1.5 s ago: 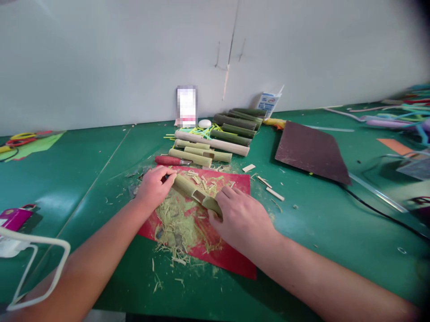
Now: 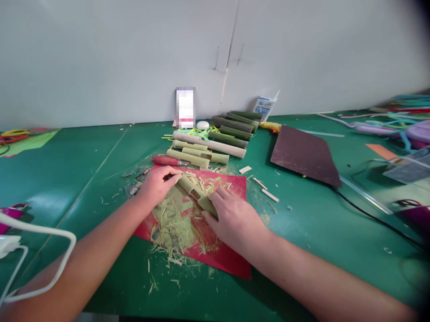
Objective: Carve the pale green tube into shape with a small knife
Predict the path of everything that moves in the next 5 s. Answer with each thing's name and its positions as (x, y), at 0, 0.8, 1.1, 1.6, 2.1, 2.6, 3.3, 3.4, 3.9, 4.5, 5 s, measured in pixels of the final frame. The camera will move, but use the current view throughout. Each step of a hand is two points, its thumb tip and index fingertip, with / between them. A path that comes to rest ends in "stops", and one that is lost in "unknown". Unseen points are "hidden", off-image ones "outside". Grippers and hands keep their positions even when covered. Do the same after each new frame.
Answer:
small gray piece of sandpaper: (179, 175) (194, 192) (191, 193) (189, 191) (177, 177) (170, 176) (185, 187) (178, 179) (197, 200) (191, 197) (188, 194)
left hand: (182, 179)/(183, 179) (191, 189)/(193, 192) (188, 187)/(189, 191) (187, 186)/(188, 189) (181, 182)/(183, 182) (170, 175)/(171, 176) (184, 187)/(186, 188) (183, 186)/(184, 187) (189, 196)/(192, 197) (186, 194)/(188, 196) (188, 197)/(193, 195)

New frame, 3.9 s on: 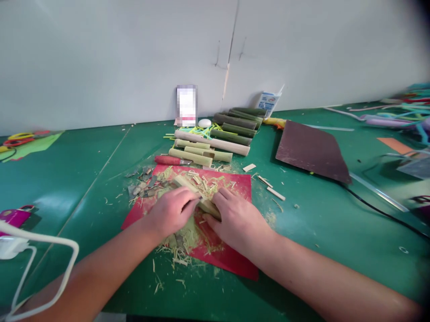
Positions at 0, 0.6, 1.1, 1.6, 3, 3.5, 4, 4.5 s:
small gray piece of sandpaper: (200, 199) (194, 195) (191, 192) (182, 180) (200, 204) (175, 178) (182, 179) (203, 207)
left hand: (191, 195)/(195, 196) (188, 192)/(191, 194) (191, 195)/(196, 194) (181, 181)/(185, 178) (195, 198)/(196, 202) (176, 180)/(179, 179) (185, 182)/(188, 182) (196, 197)/(196, 203)

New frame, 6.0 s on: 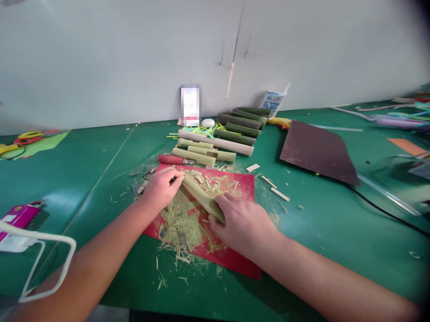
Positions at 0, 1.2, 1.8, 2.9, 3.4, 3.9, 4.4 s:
pale green bamboo tube with a slot: (201, 196) (202, 196) (200, 195) (202, 195) (202, 195) (202, 195) (200, 186)
small gray piece of sandpaper: (182, 175) (187, 183) (185, 180) (187, 181) (183, 181) (180, 178) (206, 194)
left hand: (184, 178)/(186, 178) (190, 186)/(192, 188) (191, 186)/(194, 187) (186, 183)/(191, 180) (184, 176)/(185, 178) (181, 174)/(182, 177) (203, 196)/(203, 197)
right hand: (215, 214)/(219, 210) (217, 212)/(220, 210) (216, 209)/(220, 210) (216, 209)/(221, 209) (215, 210)/(220, 208) (216, 210)/(221, 209) (214, 203)/(212, 195)

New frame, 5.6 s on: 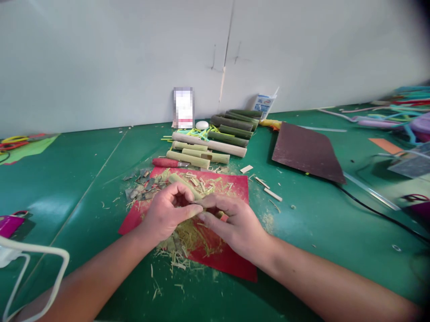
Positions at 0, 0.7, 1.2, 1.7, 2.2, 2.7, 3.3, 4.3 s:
pale green bamboo tube with a slot: (194, 191) (194, 191) (195, 196) stops
small gray piece of sandpaper: (199, 205) (202, 202) (171, 175) (179, 185) (181, 184) (186, 192) (192, 195) (179, 180)
left hand: (201, 206)/(191, 202) (201, 206)/(201, 196) (171, 176)/(172, 172) (179, 188)/(180, 183) (180, 186)/(181, 183) (184, 189)/(182, 195) (188, 190)/(186, 197) (179, 182)/(180, 180)
right hand: (203, 214)/(196, 214) (206, 206)/(206, 189) (207, 212)/(216, 209) (209, 211)/(217, 212) (209, 211)/(218, 212) (208, 213)/(218, 214) (210, 207)/(217, 213) (209, 208)/(217, 213)

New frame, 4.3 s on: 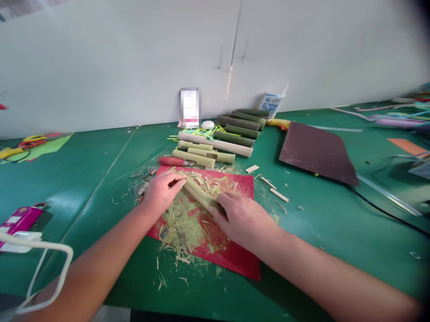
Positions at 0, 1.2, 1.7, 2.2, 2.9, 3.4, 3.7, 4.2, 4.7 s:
small gray piece of sandpaper: (185, 179) (182, 178) (188, 187) (200, 200) (192, 191) (197, 199) (197, 200) (181, 179) (190, 189)
left hand: (185, 181)/(186, 178) (186, 182)/(186, 187) (189, 189)/(190, 192) (192, 192)/(193, 194) (190, 189)/(192, 190) (191, 193)/(194, 193) (190, 194)/(194, 193) (181, 182)/(184, 182) (186, 187)/(190, 186)

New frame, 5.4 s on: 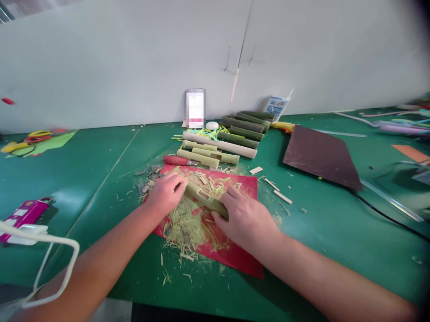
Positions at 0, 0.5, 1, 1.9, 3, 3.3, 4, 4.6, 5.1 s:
small gray piece of sandpaper: (186, 182) (191, 186) (195, 189) (195, 191) (182, 175) (189, 184) (186, 176) (192, 183) (200, 191)
left hand: (189, 184)/(190, 189) (190, 187)/(193, 187) (191, 187)/(193, 188) (190, 184)/(191, 187) (184, 177)/(184, 180) (191, 187)/(192, 188) (186, 177)/(187, 176) (192, 184)/(193, 186) (194, 187)/(194, 190)

